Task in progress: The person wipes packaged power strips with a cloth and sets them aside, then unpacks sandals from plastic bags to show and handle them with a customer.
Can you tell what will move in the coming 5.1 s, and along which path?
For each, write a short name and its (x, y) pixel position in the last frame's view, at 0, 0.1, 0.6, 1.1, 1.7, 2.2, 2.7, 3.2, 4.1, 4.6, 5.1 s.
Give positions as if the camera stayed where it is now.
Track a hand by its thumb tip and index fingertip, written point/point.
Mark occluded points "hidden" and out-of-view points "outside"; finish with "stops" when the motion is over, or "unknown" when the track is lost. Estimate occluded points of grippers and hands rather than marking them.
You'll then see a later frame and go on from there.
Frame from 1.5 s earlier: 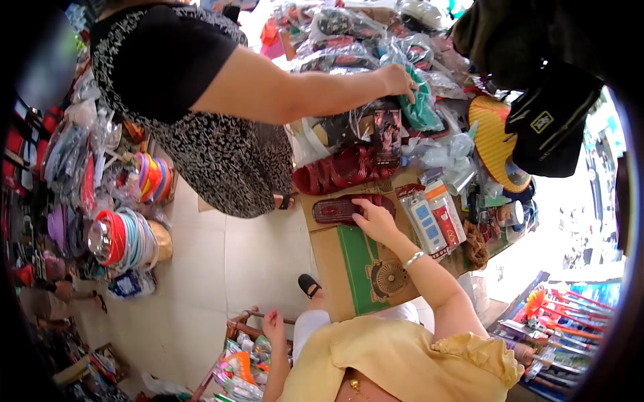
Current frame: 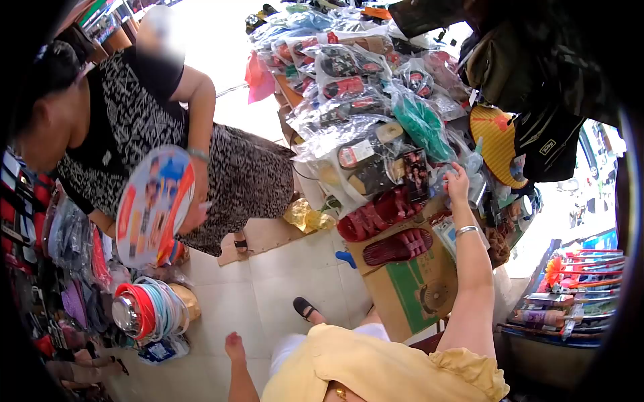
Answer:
clear plastic bag with red band: (352, 43) (352, 43) (352, 43) (352, 43) (369, 38) (338, 10) (229, 145) (303, 93) (300, 55) (299, 72) (275, 72)
tan slide sandal with woven strap: hidden hidden hidden (359, 26) (373, 30) outside (338, 25) (327, 76) (318, 36) (308, 61) (287, 56)
tan slide sandal with woven strap: hidden hidden hidden hidden hidden hidden hidden (278, 96) (289, 60) (286, 76) (265, 76)
left hand: (240, 338)/(237, 334) (224, 328)/(220, 323) (248, 284)/(245, 278) (299, 70)/(297, 64) (352, 41)/(353, 32) (327, 6)/(340, 15) (230, 114)/(245, 137) (317, 59)/(321, 93) (328, 30)/(339, 50) (248, 74)/(248, 77) (238, 98)/(245, 108)
right hand: (446, 171)/(451, 162) (438, 167)/(443, 159) (392, 136)/(392, 125) (409, 128)/(408, 122) (371, 115)/(377, 114) (228, 150)/(237, 150) (199, 121)/(209, 131) (247, 110)/(253, 123) (260, 82)/(265, 84) (265, 88)/(264, 91) (234, 84)/(233, 90)

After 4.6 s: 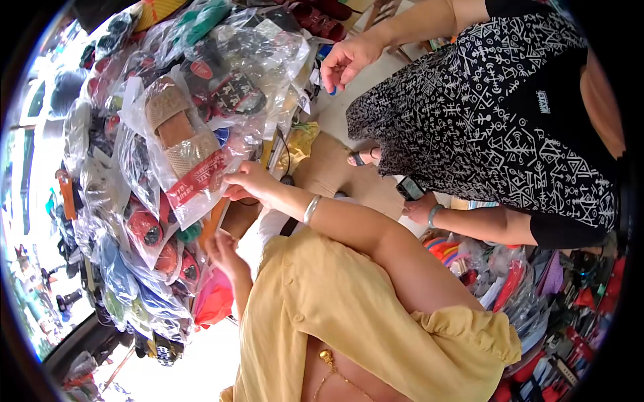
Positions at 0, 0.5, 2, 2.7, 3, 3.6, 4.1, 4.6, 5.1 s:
clear plastic bag with red band: (181, 146) (199, 160) (209, 62) (211, 70) (219, 62) (225, 61) (222, 59) (228, 59) (238, 61)
tan slide sandal with woven strap: (168, 111) (171, 136) (185, 43) (188, 47) (194, 41) (201, 37) (202, 30) (208, 35) (212, 35)
tan slide sandal with woven strap: (193, 158) (210, 173) (234, 78) (235, 88) (243, 81) (248, 78) (241, 69) (245, 78) (250, 77)
left hand: (216, 231)/(219, 232) (261, 193)/(265, 181) (230, 110)/(217, 99) (206, 133)/(199, 121) (214, 151)/(216, 144) (225, 148)/(220, 138) (220, 147)/(213, 137) (238, 139)/(230, 113) (246, 122)/(245, 117)
right hand: (224, 175)/(227, 180) (250, 194)/(256, 199) (296, 147)/(290, 134) (291, 118)/(294, 108) (248, 146)/(248, 145) (232, 148)/(236, 157) (281, 99)/(281, 114) (316, 107)/(308, 113) (285, 122)/(282, 131)

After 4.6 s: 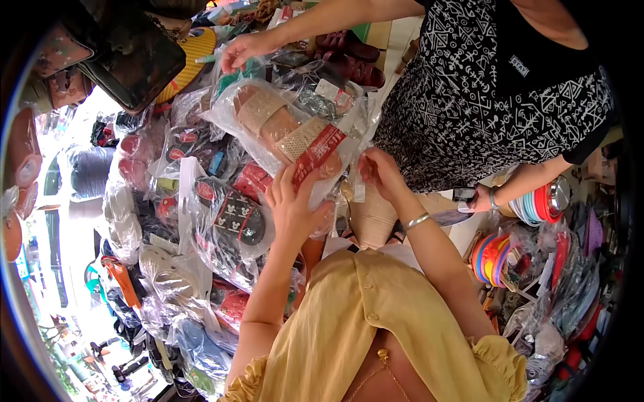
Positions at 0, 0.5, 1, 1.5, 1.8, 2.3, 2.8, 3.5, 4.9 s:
clear plastic bag with red band: (282, 131) (292, 131) (281, 128) (275, 132) (269, 147) (263, 152) (253, 156) (259, 148) (263, 176)
tan slide sandal with woven strap: (261, 113) (262, 113) (265, 124) (255, 127) (251, 146) (246, 146) (242, 149) (244, 130) (255, 163)
tan slide sandal with woven strap: (305, 144) (310, 142) hidden hidden hidden hidden hidden hidden (306, 203)
left hand: (319, 196)/(307, 176) (322, 180)/(320, 176) (312, 167)/(308, 166) (296, 165)/(300, 173) (293, 179)/(298, 184) (299, 186)/(288, 196) (270, 185)/(271, 201) (309, 188)/(303, 193) (187, 183)/(191, 171)
right hand: (368, 152)/(364, 159) (350, 172)/(348, 181) (325, 167)/(328, 168) (313, 165)/(306, 153) (308, 172)/(305, 160) (304, 184)/(308, 177) (297, 178)/(307, 182) (324, 178)/(324, 165) (328, 198)/(325, 175)

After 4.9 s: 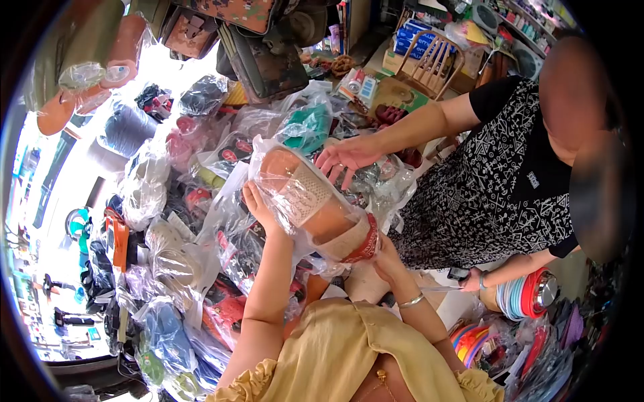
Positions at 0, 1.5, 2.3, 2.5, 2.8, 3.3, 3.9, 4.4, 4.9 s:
clear plastic bag with red band: (312, 206) hidden (219, 212) (210, 216) (213, 221) (214, 220) (209, 226) stops
tan slide sandal with woven strap: (300, 194) (338, 218) (408, 232) (401, 227) (393, 210) (331, 157) stops
tan slide sandal with woven strap: (344, 239) (369, 255) (439, 273) (433, 271) (426, 258) (437, 265) (429, 297) (421, 295) (374, 296)
right hand: (362, 242)/(362, 224) (380, 264)/(378, 244) (445, 282)/(449, 268) (440, 277)/(441, 263) (436, 271)/(434, 257) (448, 295)/(447, 282) (450, 314)/(443, 303) (455, 300)/(450, 286) (409, 289)/(414, 275)

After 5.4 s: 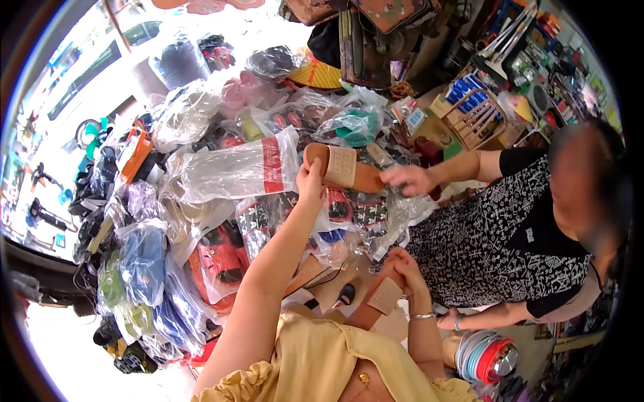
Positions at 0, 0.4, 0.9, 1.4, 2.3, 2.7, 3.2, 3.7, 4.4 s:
clear plastic bag with red band: (241, 168) (241, 168) (241, 168) (241, 168) (234, 177) (228, 186) (236, 207) (248, 222) (231, 259)
tan slide sandal with woven strap: (342, 169) (290, 251) (291, 284) (292, 247) (352, 236) (325, 234) (340, 237) (295, 262) (254, 255)
tan slide sandal with woven strap: (378, 299) (378, 282) (364, 254) (356, 234) (398, 272) (385, 264) (394, 266) (350, 286) (313, 284)
left hand: (315, 158)/(316, 159) (262, 215)/(282, 214) (240, 269)/(272, 252) (240, 256)/(249, 233) (296, 187)/(285, 178) (274, 223)/(271, 223) (283, 238)/(273, 230) (279, 266)/(279, 260) (293, 295)/(292, 288)
right hand: (396, 265)/(391, 258) (391, 256)/(390, 240) (383, 221)/(377, 211) (384, 232)/(372, 221) (405, 285)/(392, 271) (396, 278)/(384, 263) (406, 280)/(390, 265) (366, 295)/(363, 272) (315, 296)/(313, 276)

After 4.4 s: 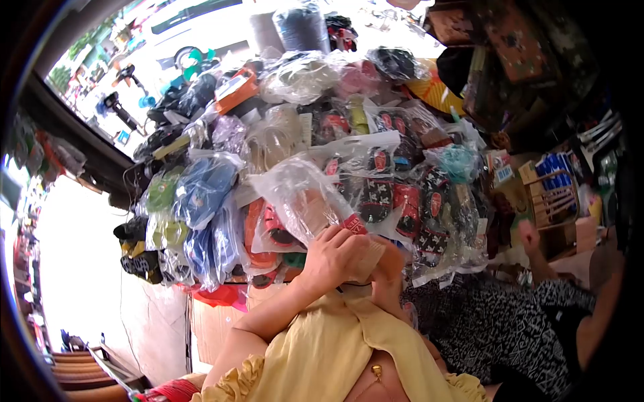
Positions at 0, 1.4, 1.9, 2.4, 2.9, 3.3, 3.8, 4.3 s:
clear plastic bag with red band: (310, 201) (376, 127) stops
tan slide sandal with woven strap: (322, 216) (375, 117) (370, 121) (370, 121) hidden hidden hidden hidden
purple sandals in clear bag: (228, 133) (229, 132) (230, 139) (203, 134) (357, 209) (481, 265) (496, 299) (492, 312)
left hand: (358, 248)/(361, 241) (228, 136)/(218, 124) (211, 134)/(211, 131) (176, 124)/(169, 119) (387, 262)/(398, 258) (423, 314)/(431, 317) (348, 261)/(358, 241) (281, 184)/(269, 166)
right hand: (367, 267)/(373, 248) (396, 152)/(394, 148) (415, 215)/(420, 210) (417, 234)/(421, 226) (416, 233)/(393, 214) (495, 291)/(501, 276) (509, 320)/(512, 307) (504, 329)/(507, 318)

